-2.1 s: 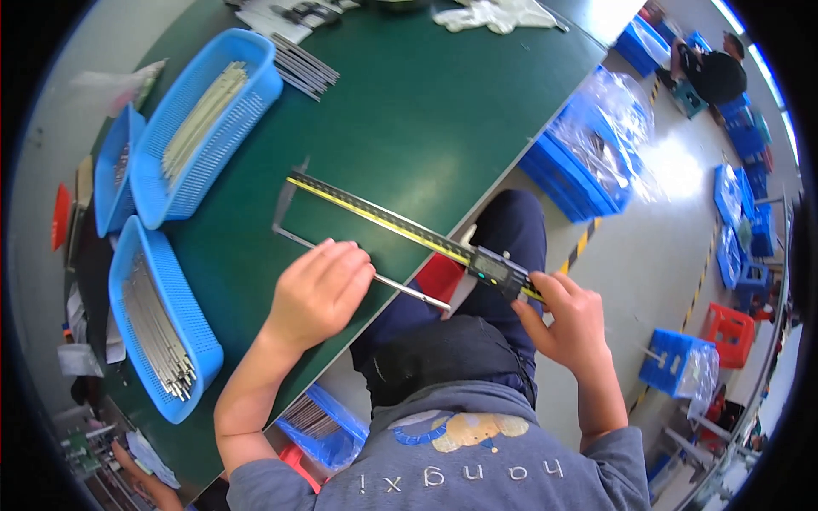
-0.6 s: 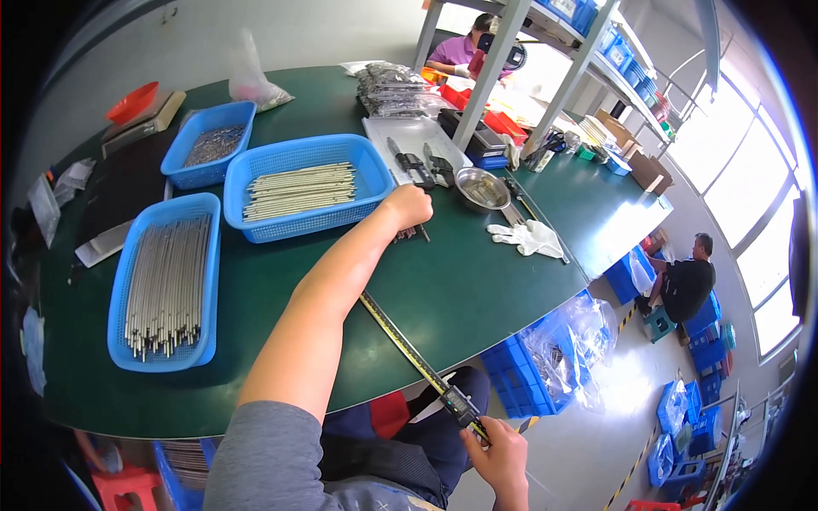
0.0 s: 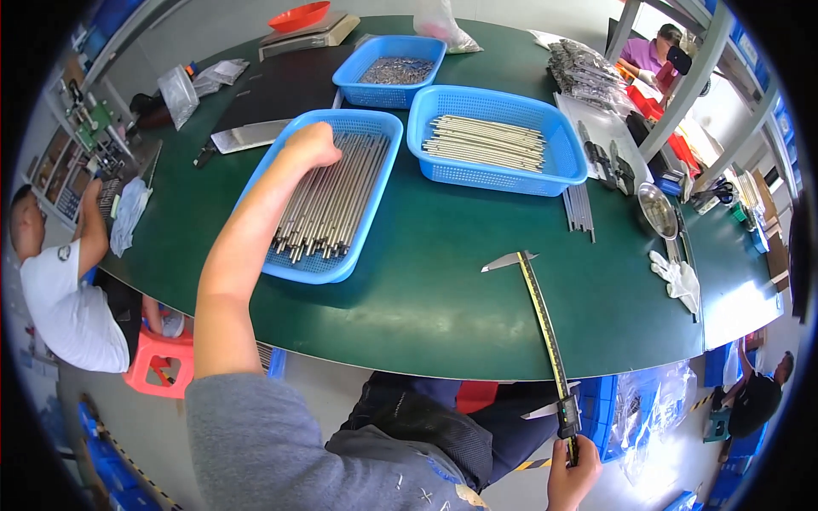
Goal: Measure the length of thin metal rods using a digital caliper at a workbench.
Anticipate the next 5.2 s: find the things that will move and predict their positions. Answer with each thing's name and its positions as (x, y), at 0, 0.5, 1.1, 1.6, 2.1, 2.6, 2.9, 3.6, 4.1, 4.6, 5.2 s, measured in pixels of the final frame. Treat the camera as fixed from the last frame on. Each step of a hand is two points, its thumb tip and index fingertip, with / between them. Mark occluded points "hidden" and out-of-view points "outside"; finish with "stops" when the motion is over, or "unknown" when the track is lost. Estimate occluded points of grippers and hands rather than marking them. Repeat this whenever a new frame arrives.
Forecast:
digital caliper: (550, 340) (538, 352) (539, 356) (541, 350) (539, 346) (533, 354) (531, 351) (525, 352) (539, 349) stops
thin metal rod: hidden hidden (488, 215) (500, 344) (503, 340) (500, 335) (499, 334) (493, 334) (515, 130) hidden hidden
left hand: (334, 144)/(330, 138) (314, 154)/(309, 151) (471, 230)/(492, 226) (497, 398)/(507, 395) (500, 387)/(517, 386) (497, 377)/(515, 377) (492, 371)/(517, 378) (484, 365)/(503, 361) (514, 138)/(518, 137) (349, 148)/(340, 147) (399, 132)/(401, 119)
right hand: (558, 443)/(574, 437) (545, 448)/(564, 444) (546, 448)/(565, 438) (548, 448)/(569, 439) (543, 454)/(563, 443) (534, 453)/(556, 443) (532, 451)/(552, 447) (521, 445)/(545, 442) (538, 449)/(557, 445) (554, 448)/(568, 444) (552, 447)/(570, 440)

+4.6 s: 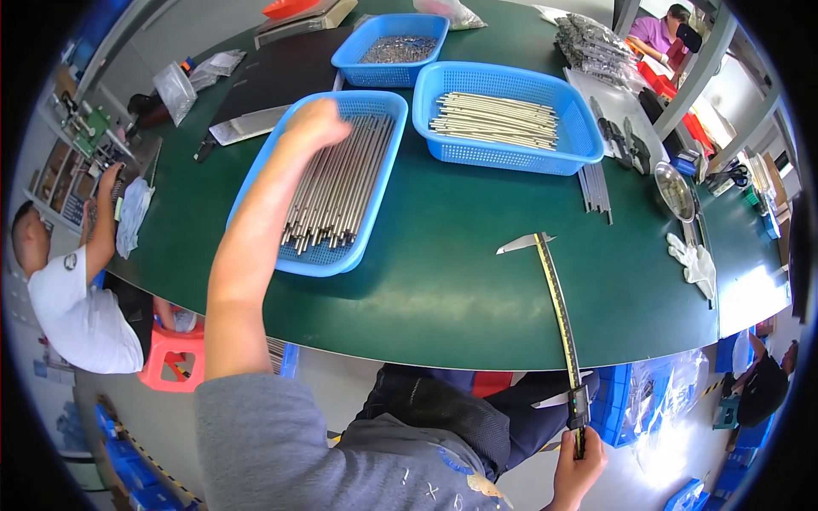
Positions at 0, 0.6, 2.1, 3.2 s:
digital caliper: (562, 326) (560, 330) (557, 335) (545, 338)
thin metal rod: hidden (409, 91) (519, 326) (512, 323)
left hand: (354, 131)/(344, 131) (404, 113)/(406, 99) (515, 365)/(521, 359) (506, 334)/(528, 336)
right hand: (568, 435)/(583, 430) (566, 434)/(585, 427) (564, 438)/(582, 432) (542, 431)/(563, 432)

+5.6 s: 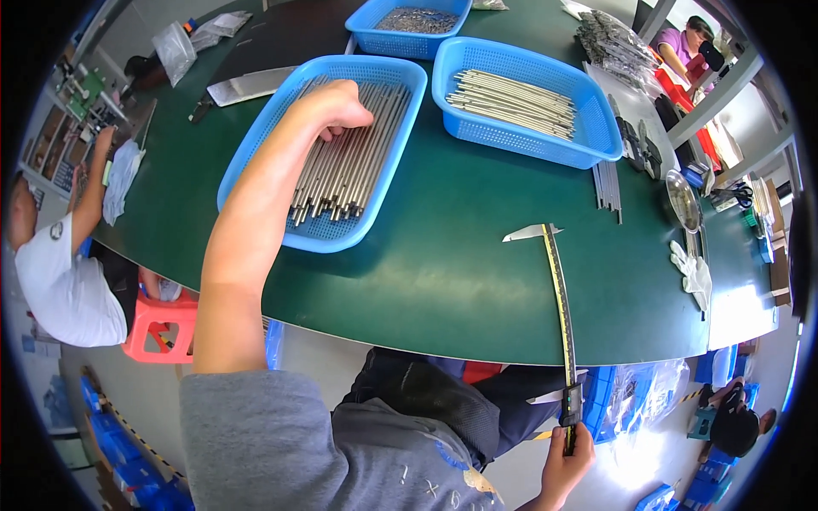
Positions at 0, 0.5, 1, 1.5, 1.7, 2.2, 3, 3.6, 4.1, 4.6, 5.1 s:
digital caliper: (564, 317) (563, 318) (555, 330) (553, 326) (552, 327) (546, 328) (540, 329) (540, 335) (538, 333) (540, 341) (540, 323)
thin metal rod: hidden hidden (541, 320) (523, 320) (521, 321) (516, 315) (510, 318) (507, 316) (506, 317) (506, 325) (539, 107)
left hand: (366, 124)/(349, 122) (359, 117)/(346, 114) (529, 342)/(552, 341) (519, 351)/(534, 343) (517, 351)/(532, 343) (506, 331)/(525, 332) (501, 323)/(524, 326) (495, 309)/(526, 316) (496, 309)/(526, 315) (498, 317)/(517, 319) (506, 100)/(512, 96)
right hand: (560, 430)/(575, 426) (558, 430)/(576, 425) (550, 432)/(570, 426) (549, 434)/(571, 427) (549, 436)/(570, 429) (542, 433)/(564, 424) (535, 427)/(554, 428) (526, 428)/(554, 423) (526, 431)/(555, 423) (534, 431)/(556, 429) (542, 428)/(563, 423)

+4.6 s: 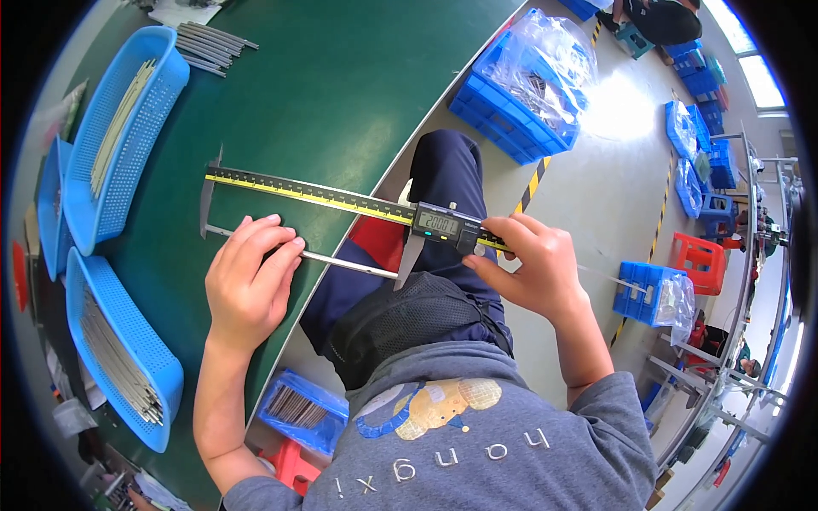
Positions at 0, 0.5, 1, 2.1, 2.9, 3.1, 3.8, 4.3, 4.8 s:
digital caliper: (355, 203) (346, 184) (357, 158) (355, 174) (349, 175) (346, 178) stops
thin metal rod: (299, 253) (102, 145) hidden hidden hidden hidden hidden hidden hidden
thin metal rod: hidden hidden hidden (287, 253) (302, 239) stops
left hand: (289, 257)/(294, 240) (93, 182)/(89, 178) (86, 223)/(90, 228) (341, 277)/(349, 257) (352, 267)/(359, 246) (356, 261)/(350, 251) (356, 264)/(346, 254) unknown
right hand: (469, 258)/(485, 230) (476, 242)/(486, 214) (492, 217)/(499, 193) (485, 233)/(496, 203) (488, 239)/(497, 208) (487, 240)/(496, 210) (486, 243)/(496, 211) (490, 246)/(494, 213) unknown

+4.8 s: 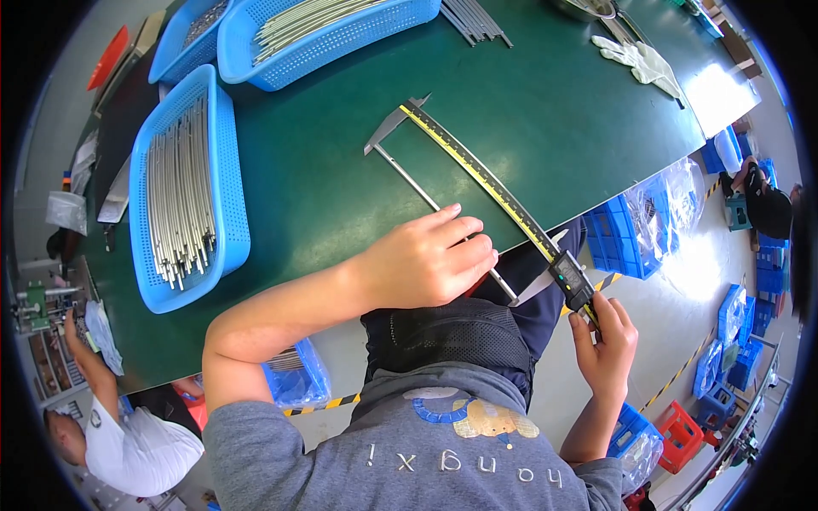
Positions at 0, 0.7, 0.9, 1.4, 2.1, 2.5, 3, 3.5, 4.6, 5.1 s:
thin metal rod: (447, 217) (443, 218) (440, 218) (436, 224) (437, 220) (445, 221) (441, 220) (440, 225) (461, 226) (492, 6)
left hand: (483, 266)/(479, 255) (458, 257)/(481, 247) (455, 258)/(481, 246) (438, 248)/(474, 236) (435, 231)/(454, 226) (453, 244)/(464, 238) (442, 233)/(461, 222) (430, 245)/(457, 225) (461, 236)/(482, 226) (500, 21)/(509, 18)

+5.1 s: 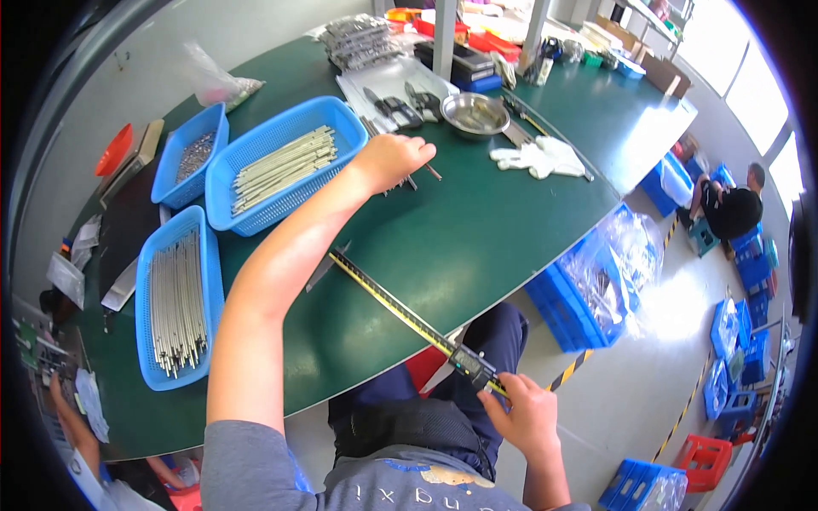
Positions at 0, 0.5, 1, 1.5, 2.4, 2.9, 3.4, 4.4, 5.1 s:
digital caliper: (417, 322) (426, 316) (399, 230) (379, 227) (422, 233) (423, 243) (418, 232) stops
thin metal rod: (406, 148) (391, 161) hidden hidden hidden hidden hidden hidden hidden
left hand: (415, 161)/(420, 157) (382, 168)/(382, 167) (222, 303)/(215, 287) (237, 346)/(228, 327) (368, 294)/(296, 269) (350, 280)/(314, 286) (340, 275)/(319, 281) unknown
right hand: (481, 395)/(498, 383) (493, 388)/(513, 373) (474, 230)/(478, 210) (464, 220)/(463, 201) (413, 255)/(407, 220) (394, 266)/(417, 244) (404, 245)/(414, 228) (509, 199)/(512, 84) unknown

